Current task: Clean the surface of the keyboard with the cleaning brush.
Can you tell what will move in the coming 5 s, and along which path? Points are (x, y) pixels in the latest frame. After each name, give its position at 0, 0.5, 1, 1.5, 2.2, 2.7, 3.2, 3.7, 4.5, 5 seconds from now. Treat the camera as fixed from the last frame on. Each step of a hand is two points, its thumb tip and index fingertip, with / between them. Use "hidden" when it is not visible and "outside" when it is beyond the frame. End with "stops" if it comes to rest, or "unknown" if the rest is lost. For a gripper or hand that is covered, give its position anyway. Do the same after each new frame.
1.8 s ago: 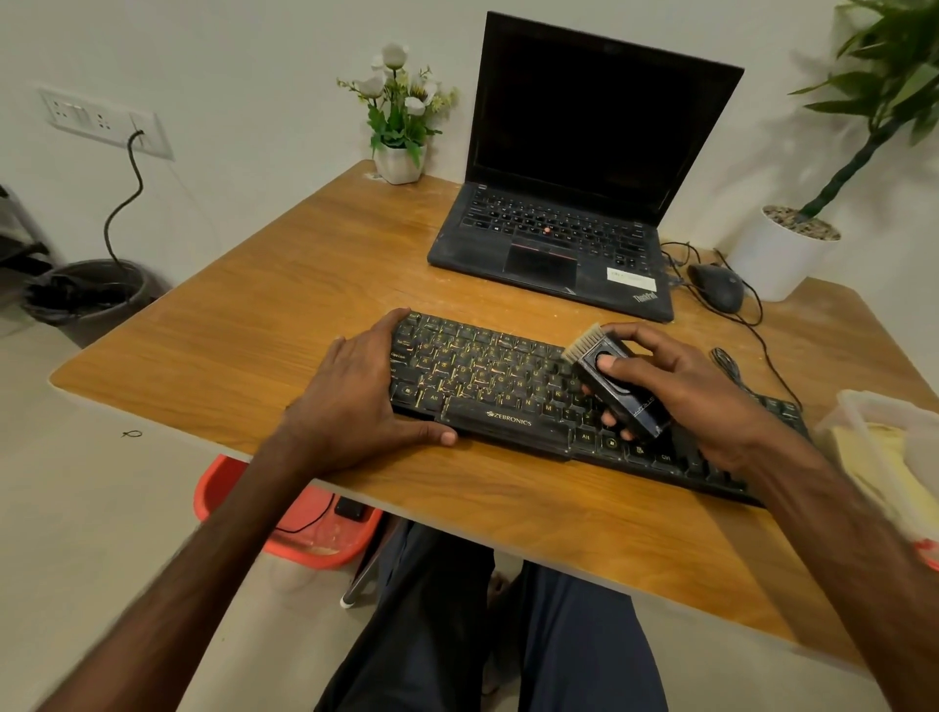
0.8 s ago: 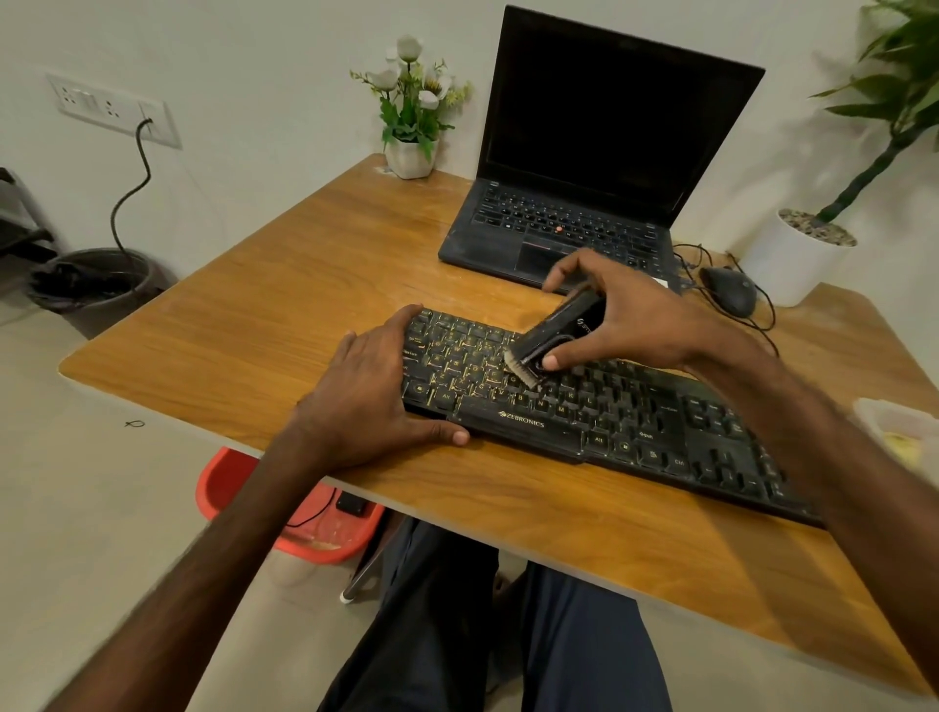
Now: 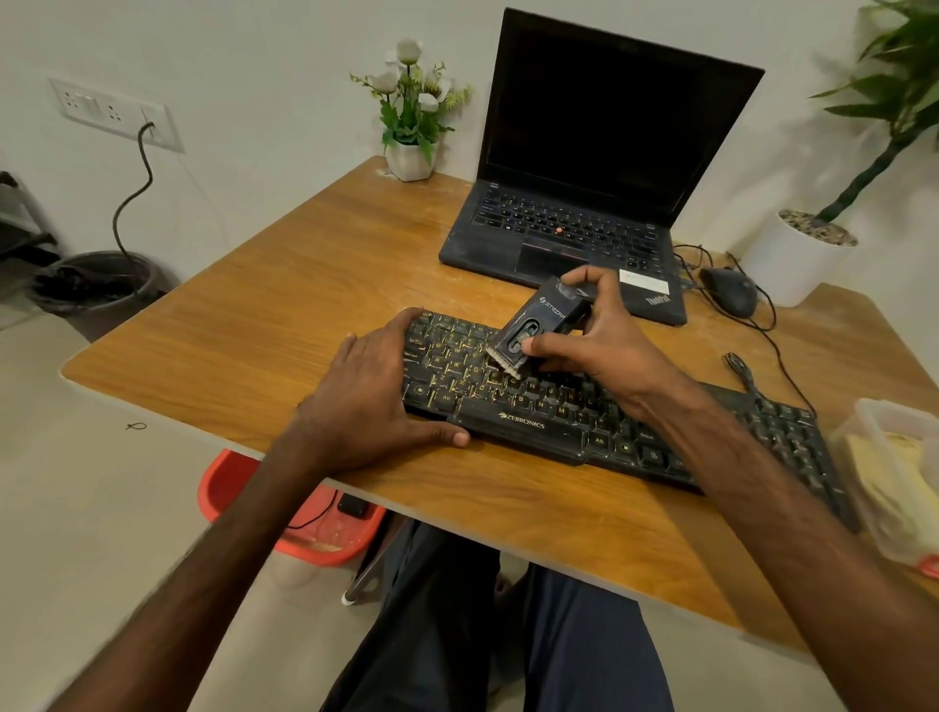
black cleaning brush: (537, 324) (566, 324) (556, 335) (543, 345) (552, 327) (560, 331) (559, 306) (507, 392) (544, 324) (539, 340)
right hand: (525, 350)/(559, 284) (568, 322)/(574, 298) (546, 357)/(575, 277) (538, 366)/(561, 296) (545, 344)/(575, 283) (551, 356)/(584, 288) (543, 334)/(581, 264) (507, 420)/(514, 350) (536, 344)/(567, 280) (530, 360)/(554, 300)

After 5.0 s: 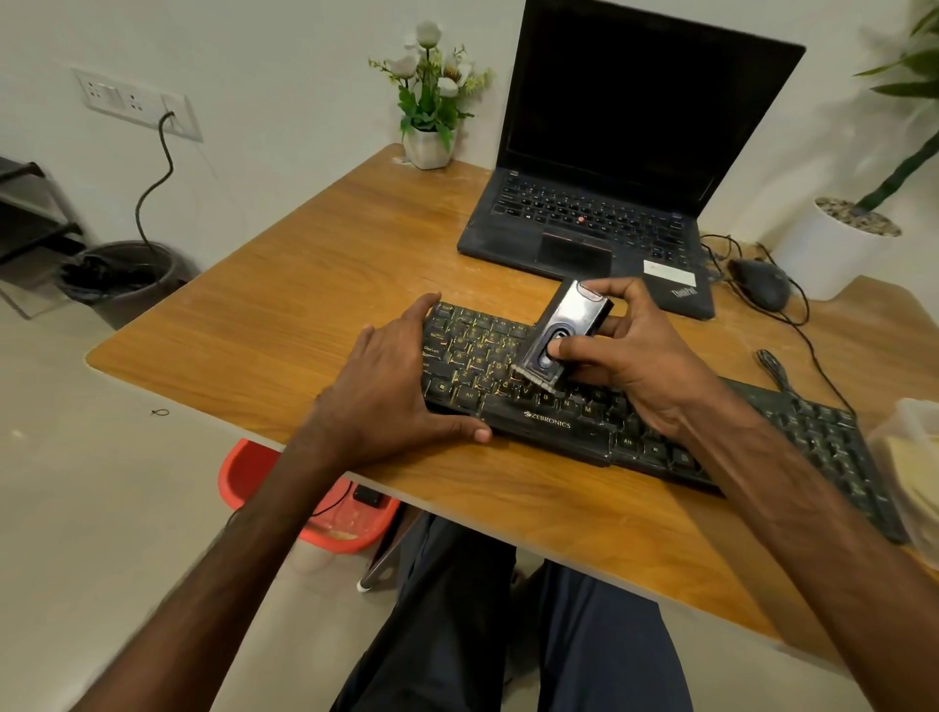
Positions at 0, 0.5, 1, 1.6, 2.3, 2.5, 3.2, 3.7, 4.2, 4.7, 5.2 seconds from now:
black cleaning brush: (562, 333) (565, 344) (580, 329) (542, 330) (563, 302) (556, 319) (552, 322) (558, 310) (562, 324) (562, 318) (529, 328)
right hand: (552, 354)/(578, 292) (557, 351)/(586, 303) (591, 320)/(591, 301) (529, 345)/(543, 269) (547, 326)/(561, 251) (548, 340)/(562, 264) (539, 341)/(551, 268) (545, 332)/(563, 264) (545, 345)/(568, 268) (548, 329)/(570, 250) (516, 352)/(535, 263)

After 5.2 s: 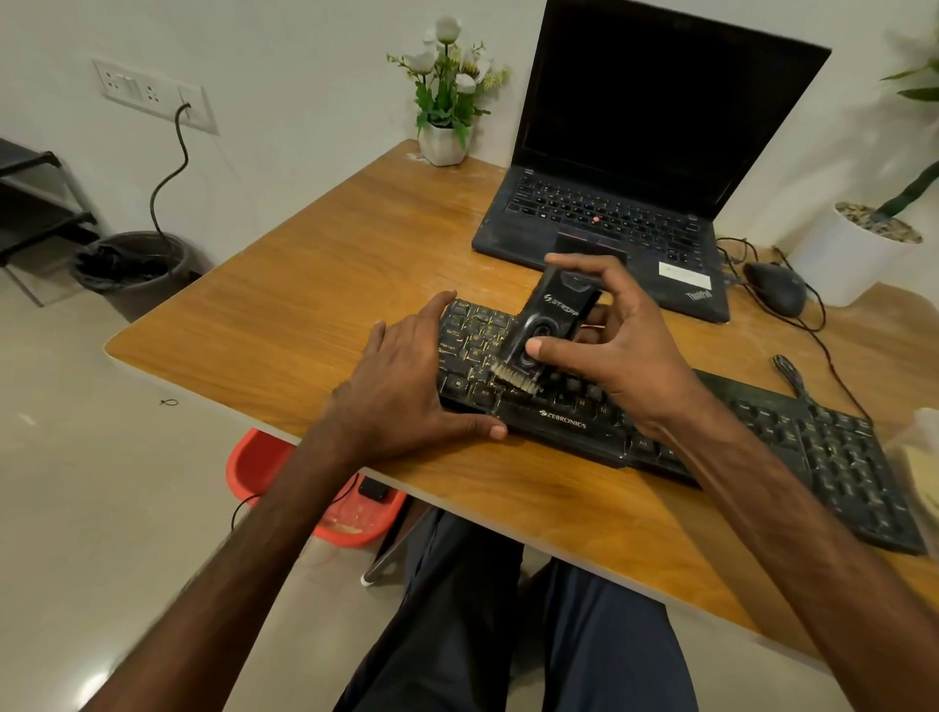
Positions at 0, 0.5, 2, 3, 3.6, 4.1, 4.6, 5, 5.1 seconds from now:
black cleaning brush: (546, 327) (518, 342) (626, 283) (603, 290) (560, 315) (606, 293) (641, 310) (652, 353) (635, 401)
left hand: (508, 429)/(453, 288) (468, 436)/(451, 268) (474, 437)/(460, 276) stops
right hand: (533, 351)/(554, 263) (514, 369)/(521, 282) (607, 303)/(625, 227) (589, 310)/(589, 234) (559, 338)/(538, 267) (598, 313)/(587, 240) (630, 338)/(651, 260) (644, 383)/(661, 297) (636, 430)/(638, 341)

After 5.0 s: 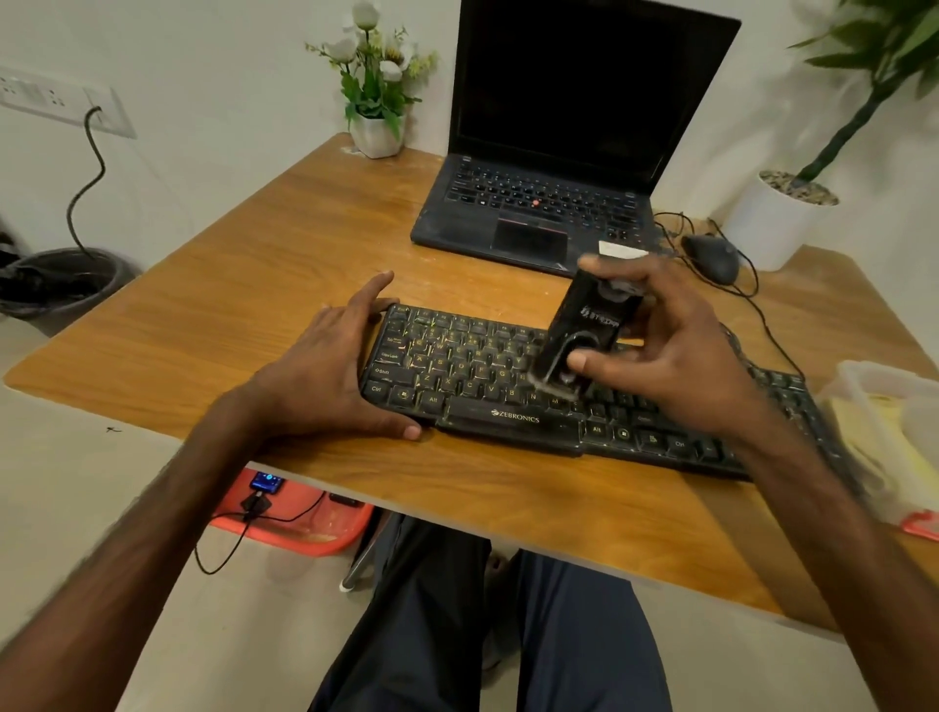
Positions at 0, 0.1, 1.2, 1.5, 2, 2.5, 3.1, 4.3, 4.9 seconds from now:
black cleaning brush: (584, 332) (570, 381) (450, 381) (447, 382) (432, 290) (387, 337) (429, 262) (416, 278) (402, 279)
left hand: (417, 436)/(393, 268) (418, 436)/(393, 269) (417, 436)/(393, 268) (418, 435)/(389, 265) (410, 422)/(378, 250) (410, 423)/(403, 269) (402, 431)/(374, 247) stops
right hand: (579, 363)/(588, 275) (573, 410)/(568, 321) (452, 398)/(420, 323) (445, 398)/(415, 324) (420, 312)/(423, 235) (386, 348)/(377, 267) (420, 284)/(423, 212) (412, 294)/(399, 222) (401, 296)/(387, 224)

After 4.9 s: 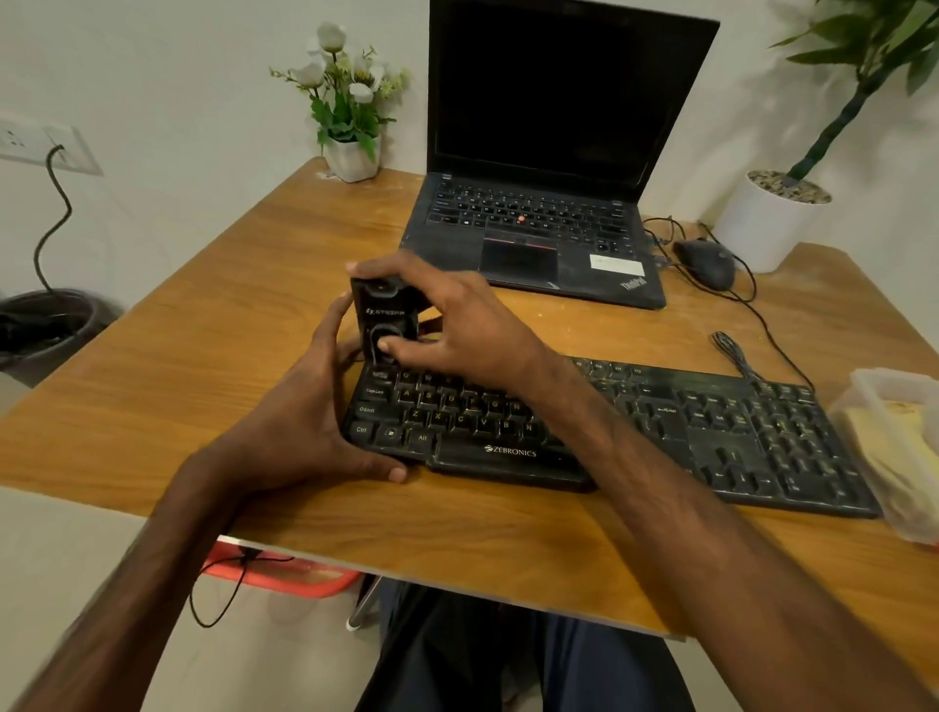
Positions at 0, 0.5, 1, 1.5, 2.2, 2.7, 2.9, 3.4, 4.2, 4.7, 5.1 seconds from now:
black cleaning brush: (386, 320) (411, 276) (422, 324) (526, 322) (550, 322) (493, 343) (538, 308) (514, 345) (501, 345) (461, 353) (472, 410)
right hand: (387, 338)/(366, 263) (404, 297)/(404, 219) (424, 344)/(412, 267) (520, 335)/(532, 264) (536, 340)/(564, 259) (487, 369)/(483, 269) (518, 340)/(519, 246) (510, 381)/(473, 292) (498, 374)/(467, 289) (462, 382)/(451, 295) (471, 435)/(449, 347)

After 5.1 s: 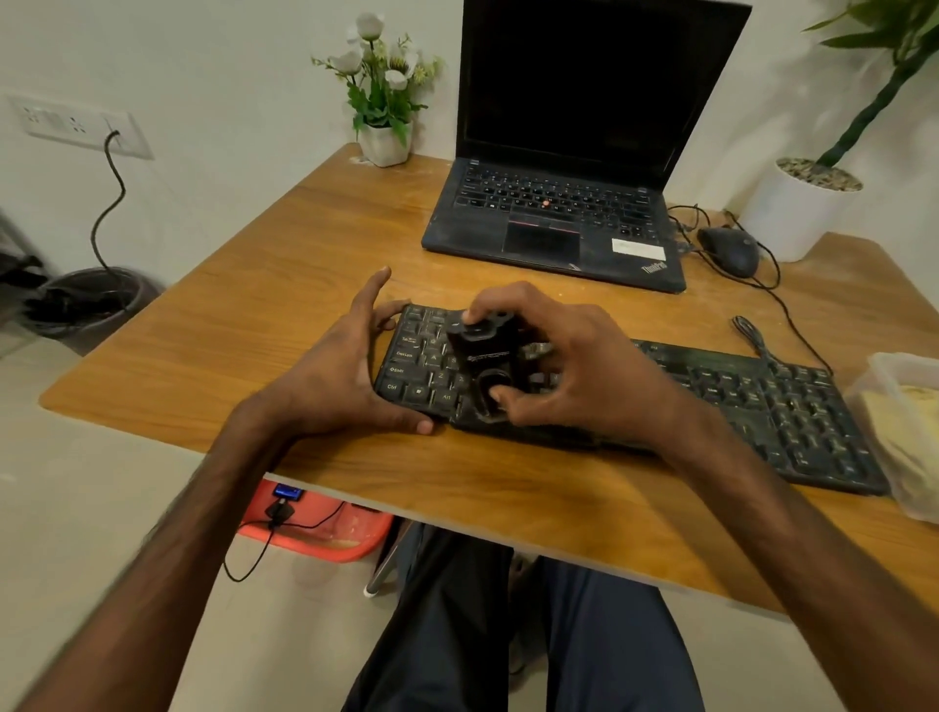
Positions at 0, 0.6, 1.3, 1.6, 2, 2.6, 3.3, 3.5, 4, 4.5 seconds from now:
black cleaning brush: (491, 367) (600, 367) (528, 277) (420, 254) (468, 259) (542, 270) (638, 306) (685, 300) (732, 315) (775, 322)
right hand: (490, 391)/(473, 308) (593, 395)/(592, 309) (527, 301)/(516, 229) (418, 279)/(416, 206) (463, 280)/(461, 206) (536, 298)/(533, 226) (632, 330)/(637, 259) (675, 323)/(681, 249) (721, 336)/(735, 265) (759, 347)/(777, 275)

